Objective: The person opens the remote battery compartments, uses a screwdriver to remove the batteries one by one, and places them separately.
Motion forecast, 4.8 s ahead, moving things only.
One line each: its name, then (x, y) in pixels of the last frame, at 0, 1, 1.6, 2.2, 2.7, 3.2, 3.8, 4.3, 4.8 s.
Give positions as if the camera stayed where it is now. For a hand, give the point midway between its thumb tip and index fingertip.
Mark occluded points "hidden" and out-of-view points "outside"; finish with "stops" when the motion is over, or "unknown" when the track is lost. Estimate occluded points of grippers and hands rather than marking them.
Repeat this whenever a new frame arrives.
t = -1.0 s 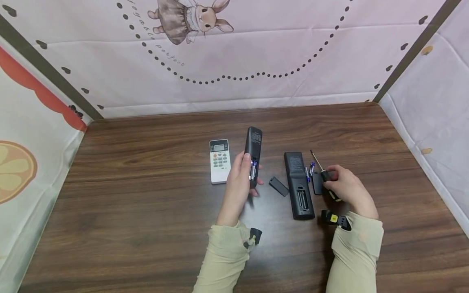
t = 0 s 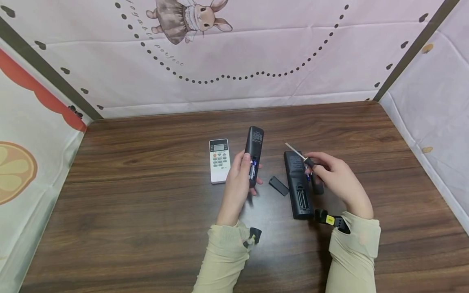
small black remote: (254, 155) (254, 154) (257, 155) (259, 154) (258, 155) (250, 155) (246, 153) (231, 152) (229, 152)
black and yellow screwdriver: (308, 162) (291, 171) (290, 176) (294, 177) (293, 174) (290, 171) (278, 181) (269, 178) (267, 177)
blue and silver battery: (253, 169) (255, 167) hidden hidden hidden (251, 168) (250, 165) (237, 156) (235, 156)
blue and silver battery: (251, 168) hidden hidden hidden hidden (247, 168) (247, 165) (233, 159) (231, 159)
left hand: (240, 152) (243, 151) (248, 159) (251, 161) (250, 159) (239, 153) (237, 152) (229, 152) (226, 152)
right hand: (299, 161) (280, 172) (277, 176) (283, 178) (282, 174) (280, 171) (267, 180) (256, 177) (255, 176)

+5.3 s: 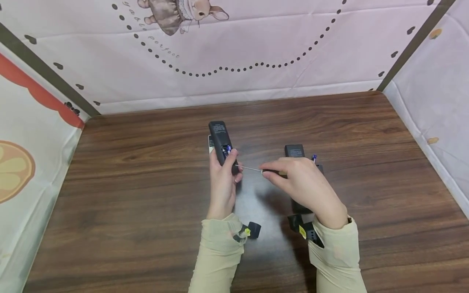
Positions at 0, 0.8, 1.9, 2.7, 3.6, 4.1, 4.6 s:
small black remote: (224, 147) (240, 149) (270, 153) (278, 149) (269, 148) (262, 149) (261, 169)
black and yellow screwdriver: (265, 171) (292, 157) (318, 146) (319, 147) (317, 148) (318, 148) (322, 148)
blue and silver battery: (229, 150) (245, 153) (272, 163) hidden (276, 163) stops
blue and silver battery: (226, 152) (242, 154) hidden hidden (281, 172) stops
left hand: (221, 147) (235, 149) (258, 156) (263, 156) (263, 152) (256, 151) (247, 162)
right hand: (252, 171) (280, 157) (306, 147) (307, 146) (304, 148) (306, 148) (309, 149)

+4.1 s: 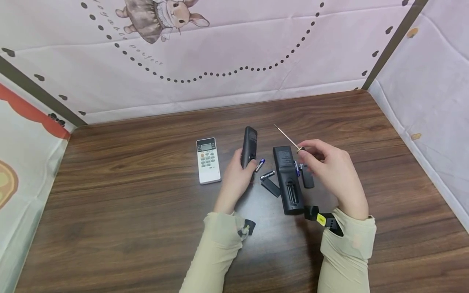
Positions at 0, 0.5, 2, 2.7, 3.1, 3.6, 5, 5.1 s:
small black remote: (248, 152) (248, 172) (253, 184) stops
black and yellow screwdriver: (300, 150) (303, 150) (314, 161) (314, 170) stops
left hand: (242, 155) (234, 166) (235, 170) (210, 155) (210, 161) (205, 170) (204, 169) (204, 165)
right hand: (289, 150) (292, 151) (303, 154) (304, 164) (304, 160) (303, 153) (297, 152) (293, 151)

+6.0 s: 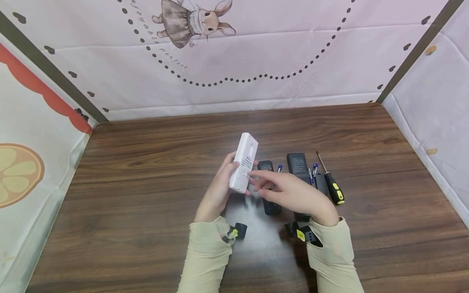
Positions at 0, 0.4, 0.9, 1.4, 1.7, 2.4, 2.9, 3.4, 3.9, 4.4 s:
white remote: (243, 163) (249, 166) (250, 167) (251, 167) (250, 167) (232, 160) stops
white battery cover: (239, 184) (244, 188) (244, 189) (246, 189) (247, 188) (253, 175) (250, 174) (245, 178) (244, 189) (244, 189)
left hand: (234, 158) (244, 161) (246, 162) (246, 162) (246, 162) (227, 153) stops
right hand: (244, 182) (243, 186) (244, 187) (246, 186) (246, 186) (252, 172) (246, 170) (240, 173) (240, 177) (247, 170)

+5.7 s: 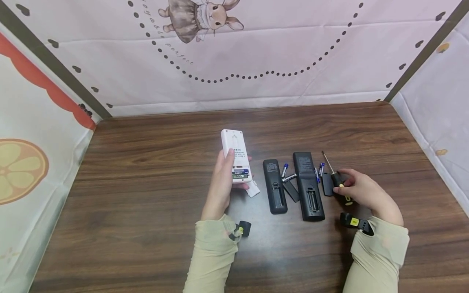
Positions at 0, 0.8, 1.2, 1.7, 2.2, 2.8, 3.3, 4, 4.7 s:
black and yellow screwdriver: (336, 178) (307, 164) (295, 170) (287, 174) (284, 177) (279, 177) (282, 176) (283, 174) (269, 178)
white remote: (237, 157) (236, 154) (237, 153) (238, 151) (237, 148) (238, 149) (232, 148) (231, 147) (226, 146)
blue and silver battery: (240, 172) (243, 170) (246, 168) (247, 167) (246, 164) (244, 165) (237, 165) (236, 163) (235, 161)
left hand: (224, 150) (231, 153) (232, 155) (234, 155) (234, 155) (233, 154) (229, 153) (228, 151) (215, 144)
right hand: (325, 179) (303, 163) (282, 173) (277, 176) (274, 177) (265, 175) (269, 176) (271, 174) (256, 176)

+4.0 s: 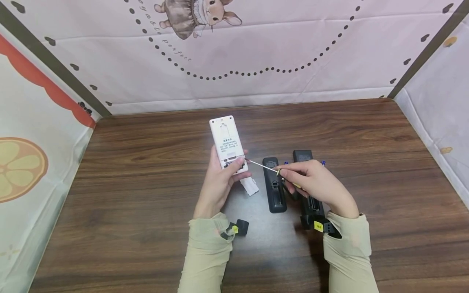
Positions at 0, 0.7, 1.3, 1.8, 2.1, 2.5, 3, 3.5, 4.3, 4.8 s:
black and yellow screwdriver: (281, 173) (266, 178) (258, 183) (252, 185) (250, 185) (257, 180) (247, 184) (243, 185) (252, 177) (286, 160)
white remote: (229, 145) (224, 145) (218, 143) (216, 147) (213, 148) (209, 148) (209, 147) (207, 149) (207, 149) (222, 150)
blue and silver battery: (234, 161) (234, 159) (235, 157) (233, 158) (231, 158) (227, 157) (225, 157) (223, 159) (223, 159) (240, 163)
left hand: (226, 149) (213, 142) (216, 147) (215, 148) (210, 148) (203, 145) (197, 145) (197, 146) (197, 146) (218, 152)
right hand: (269, 173) (254, 175) (244, 179) (242, 185) (240, 184) (244, 177) (238, 181) (233, 182) (240, 175) (274, 159)

